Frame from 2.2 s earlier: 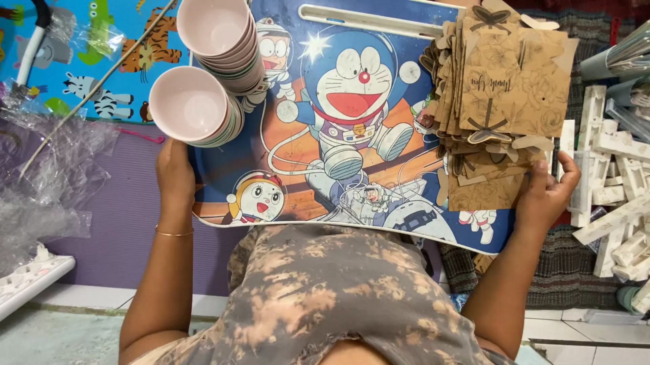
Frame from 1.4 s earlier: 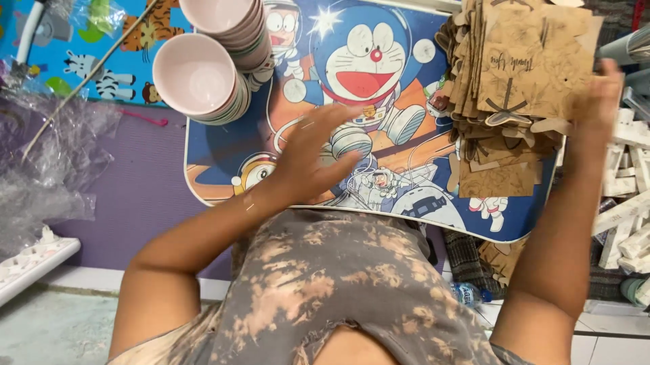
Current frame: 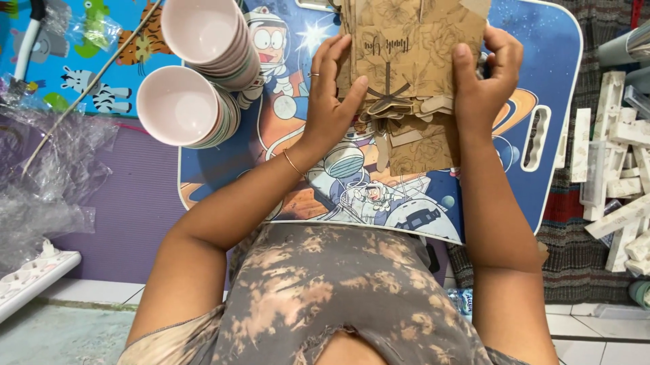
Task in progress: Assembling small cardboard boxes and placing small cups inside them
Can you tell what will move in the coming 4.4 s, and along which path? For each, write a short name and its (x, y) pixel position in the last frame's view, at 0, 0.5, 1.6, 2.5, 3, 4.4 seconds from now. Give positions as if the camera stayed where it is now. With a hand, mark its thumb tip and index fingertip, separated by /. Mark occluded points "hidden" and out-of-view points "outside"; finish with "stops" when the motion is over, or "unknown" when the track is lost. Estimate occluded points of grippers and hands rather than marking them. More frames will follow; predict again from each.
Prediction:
stack of flat brown cardboard box blanks: (408, 79) (393, 45) (408, 59) stops
brown cardboard Thank You box: (406, 49) (445, 84) (384, 146) (371, 133) (379, 137) (377, 141)
left hand: (362, 80)/(348, 40) (346, 99)/(350, 47) (345, 160)/(333, 162) (329, 138)/(329, 151) (338, 141)/(326, 162) (340, 142)/(326, 162)
right hand: (461, 44)/(474, 32) (523, 87)/(549, 72) (433, 128)/(440, 115) (422, 126)/(438, 96) (419, 125)/(432, 97) (409, 125)/(413, 101)

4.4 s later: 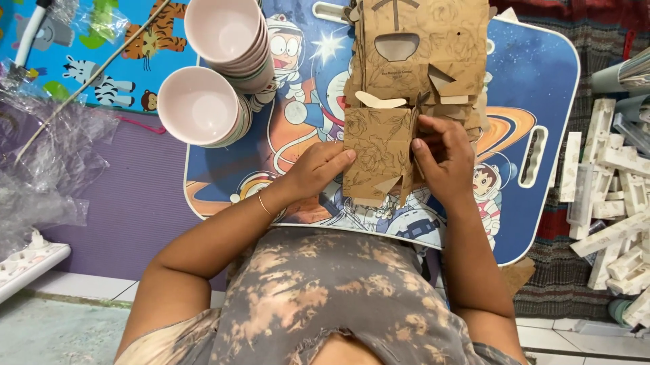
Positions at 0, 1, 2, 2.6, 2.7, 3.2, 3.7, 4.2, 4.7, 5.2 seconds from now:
brown cardboard Thank You box: (384, 152) (390, 151) (373, 141) (387, 160) (389, 162) (392, 153) (394, 158) (400, 154) stops
left hand: (352, 151)/(335, 170) (350, 147)/(345, 158) (331, 124)/(329, 90) (356, 182)/(335, 96) (353, 172)/(338, 96) (351, 145)/(347, 118) (362, 170)/(361, 149) (364, 189)/(376, 144) (357, 176)/(365, 138) (355, 164)/(359, 161)
right hand: (419, 139)/(424, 116) (437, 145)/(460, 116) (385, 191)/(388, 149) (414, 188)/(423, 185) (419, 185)/(428, 184) (414, 183)/(431, 173) (415, 186)/(432, 177) (414, 184)/(435, 172) (412, 184)/(427, 157) (416, 174)/(426, 151)

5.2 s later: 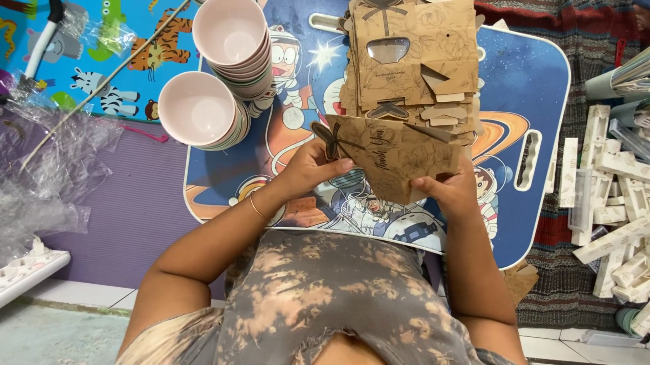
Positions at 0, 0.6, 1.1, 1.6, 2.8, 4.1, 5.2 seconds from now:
brown cardboard Thank You box: (394, 156) (393, 146) (398, 178) (398, 186) (398, 197) (409, 191) (381, 192)
left hand: (349, 166)/(353, 164) (357, 169)/(348, 166) (362, 174)/(350, 170) (366, 177)/(354, 171) (363, 179)/(362, 155) (361, 193)/(374, 183) (339, 172)/(359, 162)
right hand: (408, 174)/(417, 152) (437, 168)/(433, 164) (436, 173)/(431, 166) (433, 198)/(428, 188) (433, 206)/(425, 187) (437, 204)/(426, 176) (417, 176)/(393, 141)

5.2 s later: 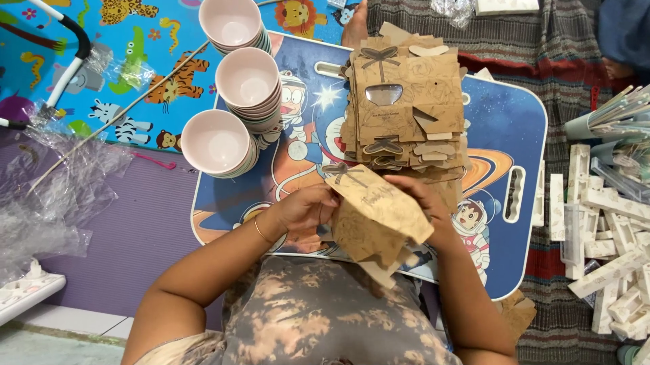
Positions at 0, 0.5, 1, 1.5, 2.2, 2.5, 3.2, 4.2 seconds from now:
brown cardboard Thank You box: (378, 221) (384, 229) (377, 198) (374, 225) (363, 222) (363, 232) stops
left hand: (339, 201)/(357, 193) (338, 200)/(358, 193) (334, 178)/(353, 163) (332, 189)/(354, 189) (347, 195)/(363, 192) (338, 209)/(351, 200) (346, 200)/(359, 190) (346, 199)/(358, 186)
right hand: (411, 207)/(388, 174) (418, 204)/(394, 188) (414, 197)/(400, 181) (408, 209)/(393, 203) (400, 210)/(385, 185) (387, 210)/(387, 211) (397, 213)/(382, 198) (389, 219)/(373, 175)

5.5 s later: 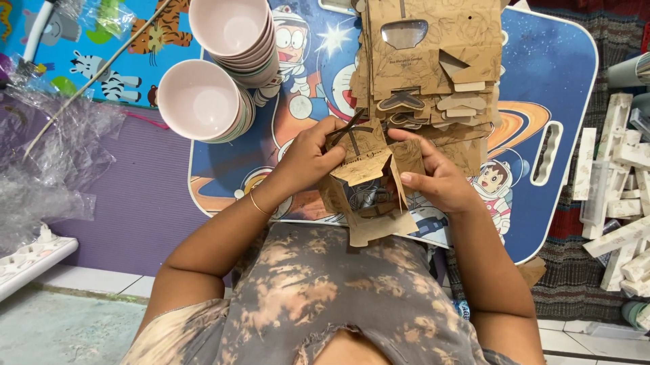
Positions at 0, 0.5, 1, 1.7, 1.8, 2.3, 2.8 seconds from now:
left hand: (344, 148)/(350, 134) (343, 147)/(350, 134) (344, 147)/(350, 135) (333, 147)/(331, 136) (332, 152)/(328, 140) (364, 181)/(384, 141) (361, 175)/(372, 149)
right hand: (401, 182)/(393, 134) (399, 183)/(391, 135) (397, 184)/(391, 136) (392, 160)/(397, 129) (388, 161)/(394, 142) (388, 157)/(390, 144) (397, 151)/(399, 148)

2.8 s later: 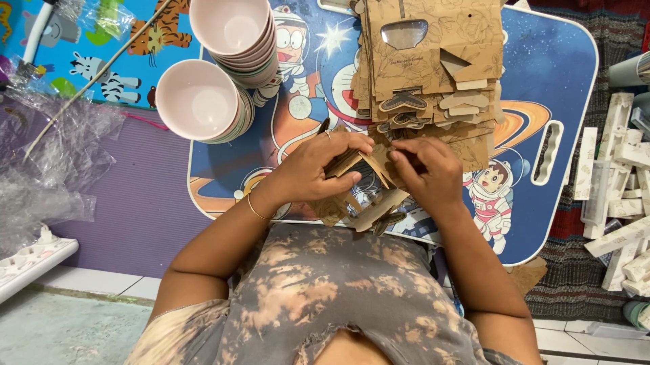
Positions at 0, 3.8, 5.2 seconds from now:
left hand: (360, 177)/(370, 151) outside/(32, 162) (309, 218)/(300, 206)
right hand: (396, 152)/(398, 149) (382, 210)/(372, 182) (380, 210)/(372, 176)

